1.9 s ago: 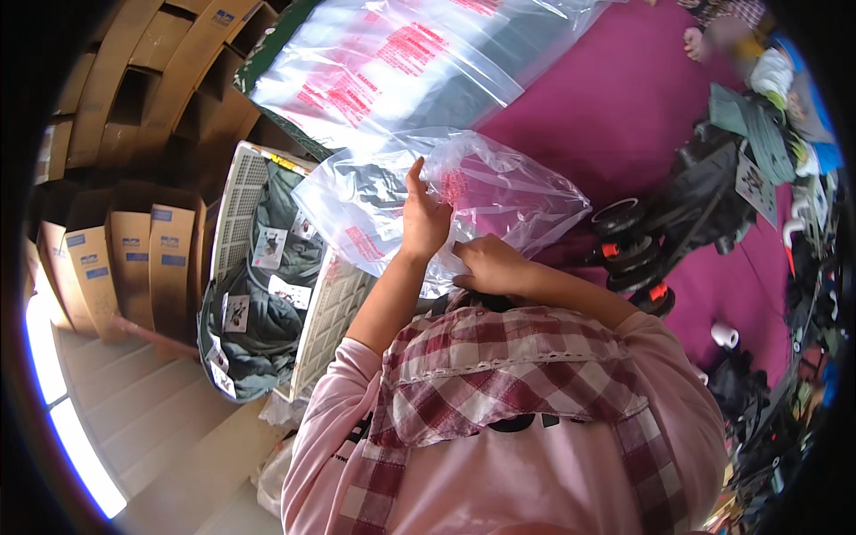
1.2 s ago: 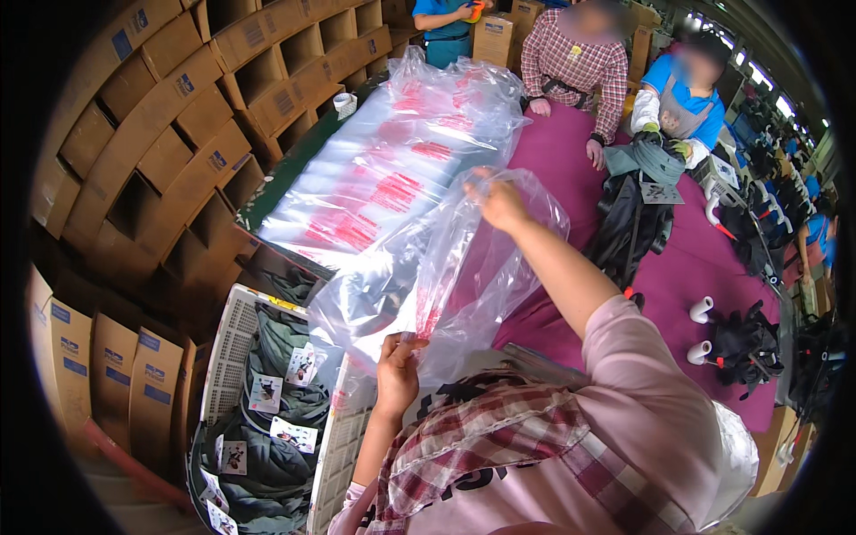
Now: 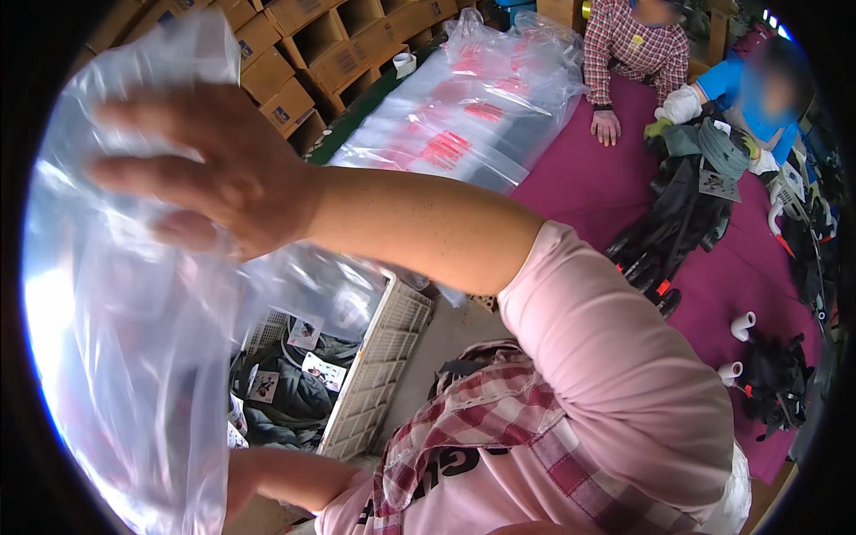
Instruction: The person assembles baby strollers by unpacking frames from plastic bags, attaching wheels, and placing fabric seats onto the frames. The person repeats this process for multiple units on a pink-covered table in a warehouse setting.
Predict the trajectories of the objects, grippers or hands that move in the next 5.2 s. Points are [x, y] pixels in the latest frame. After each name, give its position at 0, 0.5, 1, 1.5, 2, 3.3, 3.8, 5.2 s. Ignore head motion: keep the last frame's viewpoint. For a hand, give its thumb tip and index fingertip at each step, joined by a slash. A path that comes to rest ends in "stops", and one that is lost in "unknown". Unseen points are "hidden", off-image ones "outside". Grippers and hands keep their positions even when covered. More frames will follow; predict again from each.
clear plastic bag with red print: [140, 308] [355, 229] [520, 282] [619, 269] [647, 259] [669, 226] [659, 230] [659, 230]
left hand: [160, 444]/[154, 456] [423, 243]/[418, 219] [520, 226]/[516, 187] [638, 195]/[630, 171] [665, 156]/[656, 136] [684, 177]/[697, 170] [663, 162]/[670, 151] [635, 214]/[636, 212]
right hand: [160, 235]/[111, 180] [460, 220]/[465, 180] [566, 326]/[572, 315] [666, 345]/[659, 335] [701, 288]/[690, 289] [716, 241]/[716, 236] [747, 231]/[746, 232] [736, 243]/[732, 249]

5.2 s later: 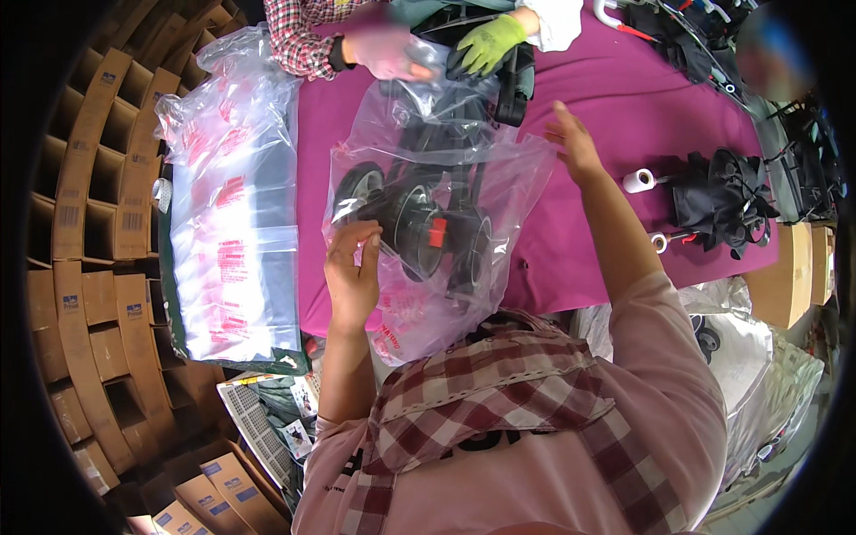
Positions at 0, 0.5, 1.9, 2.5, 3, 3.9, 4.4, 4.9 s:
clear plastic bag with red print: [435, 221] [439, 200] [467, 182] [522, 121] [484, 145] [406, 137] [453, 132] [453, 132]
folded black stroller with wheels and canopy: [441, 140] [441, 140] [441, 140] [441, 140] [441, 140] [414, 108] [429, 121] [429, 121]
black stroller frame with white handles: [720, 201] [720, 201] [720, 201] [720, 201] [720, 201] [703, 223] [705, 231] [704, 212]
left hand: [374, 236]/[374, 231] [365, 263]/[367, 255] [479, 109]/[471, 86] [530, 68]/[539, 40] [456, 171]/[463, 146] [408, 262]/[418, 248] [668, 223]/[690, 193] [645, 209]/[650, 176]
right hand: [552, 109]/[555, 110] [507, 127]/[500, 113] [507, 181]/[505, 191] [569, 87]/[559, 83] [538, 248]/[530, 252] [597, 249]/[603, 254] [619, 265]/[629, 268] [581, 279]/[585, 276]

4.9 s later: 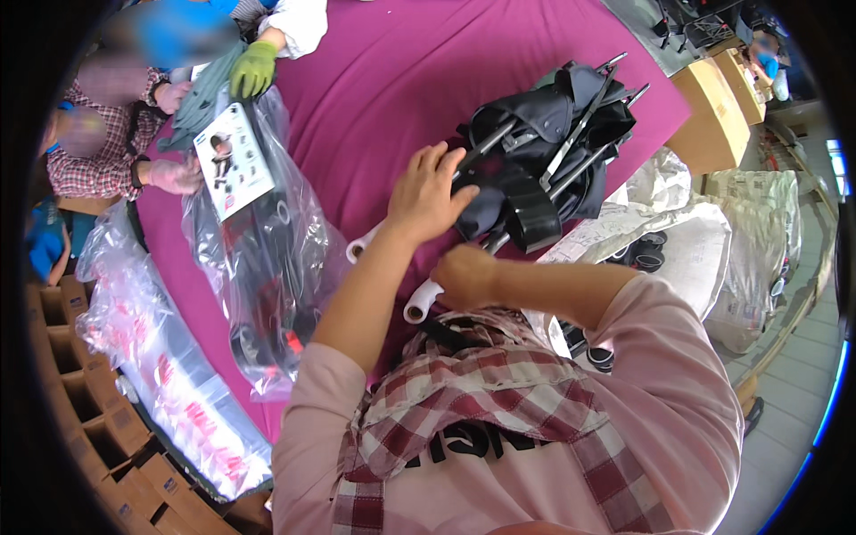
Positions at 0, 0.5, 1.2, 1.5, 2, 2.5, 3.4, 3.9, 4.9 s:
black stroller frame with white handles: [542, 154] [533, 161] [515, 171] [524, 180] [544, 163] [537, 160] [406, 186] [419, 173] [369, 164]
left hand: [472, 190]/[458, 150] [467, 186]/[470, 177] [452, 179]/[451, 177] [424, 197]/[412, 176] [376, 296]/[386, 300] [342, 278]/[356, 271] [301, 279]/[300, 271] [312, 309]/[314, 304] [257, 326]/[252, 319]
right hand: [445, 298]/[451, 288] [453, 279]/[458, 273] [443, 280]/[447, 276] [463, 268]/[466, 262] [618, 150]/[634, 149] [624, 165]/[628, 165] [450, 279]/[460, 272] [547, 277]/[549, 262] [467, 259]/[474, 267]

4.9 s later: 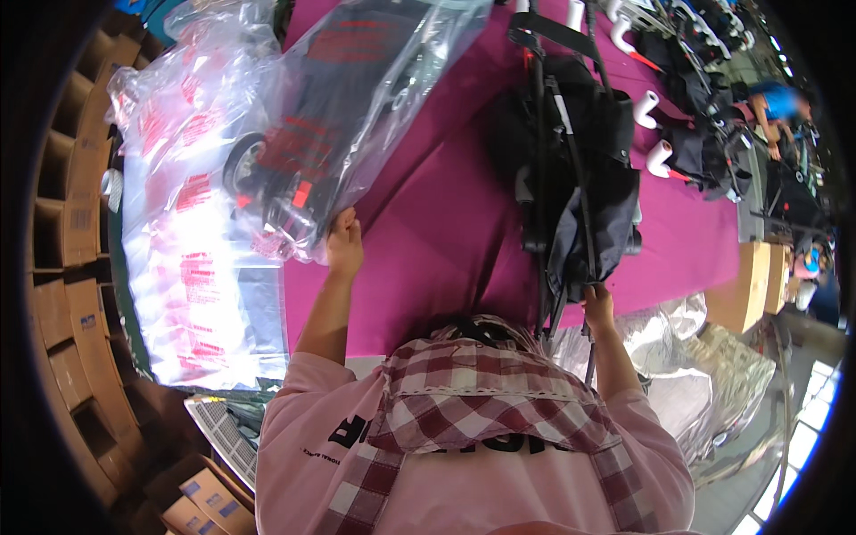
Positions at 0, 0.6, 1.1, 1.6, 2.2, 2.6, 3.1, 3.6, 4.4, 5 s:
black stroller frame with white handles: [572, 167] [580, 147] [547, 117] stops
gray-green fabric canopy with tag: hidden hidden hidden hidden hidden hidden outside outside [168, 493] [298, 355]
left hand: [355, 220]/[352, 208] [420, 302]/[419, 284] [401, 366]/[395, 355] [364, 425]/[356, 415] [338, 445]/[332, 439] [358, 474]/[352, 472] [345, 501]/[342, 508] [347, 515]/[354, 518] [222, 514]/[204, 528] [250, 346]/[243, 334]
right hand: [586, 286]/[584, 295] [596, 245]/[593, 258] [717, 436]/[682, 461] outside unknown

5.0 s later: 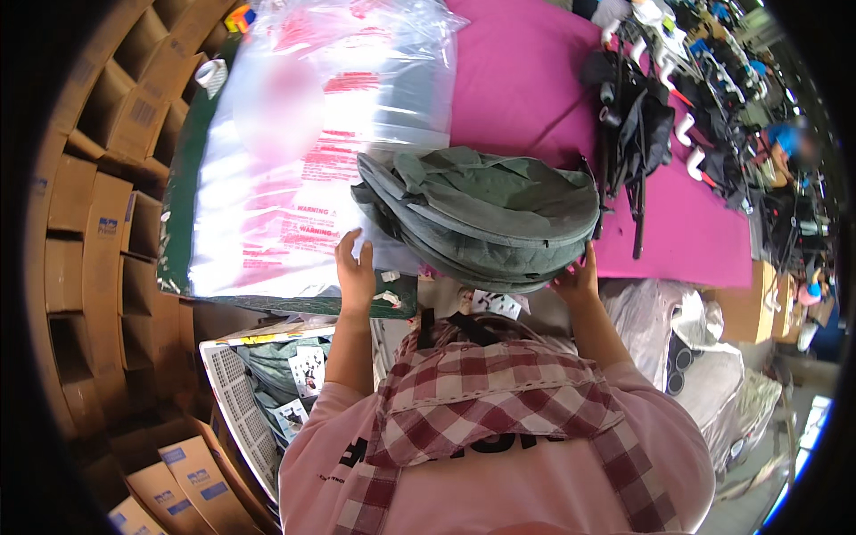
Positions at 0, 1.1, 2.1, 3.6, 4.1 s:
gray-green fabric canopy with tag: [481, 218] [629, 147] [696, 112] [647, 96] [647, 96]
left hand: [368, 246]/[361, 232] [428, 214]/[394, 194] [633, 107]/[601, 83] [643, 188]/[646, 186] [682, 277]/[685, 281]
right hand: [590, 241]/[562, 249] [641, 172]/[619, 151] [691, 136]/[706, 131] [644, 309]/[638, 309] [659, 376]/[656, 375]

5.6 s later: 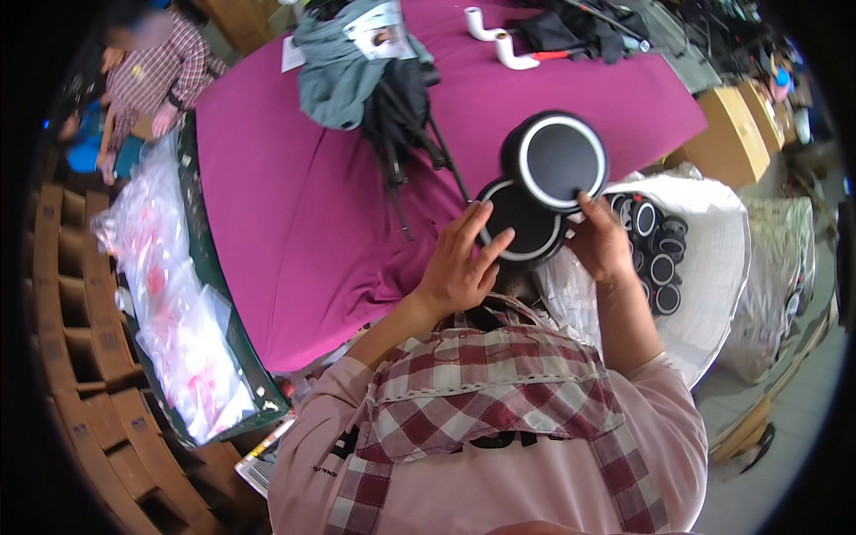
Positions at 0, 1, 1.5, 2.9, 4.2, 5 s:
black stroller frame with white handles: [388, 94] [388, 94] [372, 117] [340, 116] stops
gray-green fabric canopy with tag: [345, 64] [345, 64] [323, 88] [298, 82] stops
black wheel assembly with red brakes: [539, 187] [444, 194] [393, 218] [375, 210] [375, 210] hidden
clear plastic bag with red print: hidden hidden hidden [189, 307] [255, 300] [267, 345]
left hand: [491, 266]/[512, 231] [409, 231]/[376, 212] [361, 235]/[328, 228] [242, 321]/[221, 319] [334, 283]/[330, 275] [286, 392]/[281, 382]
right hand: [584, 195]/[568, 188] [502, 194]/[508, 172] [442, 243]/[460, 224] [419, 153]/[434, 133] [324, 231]/[317, 220] [298, 274]/[312, 272]

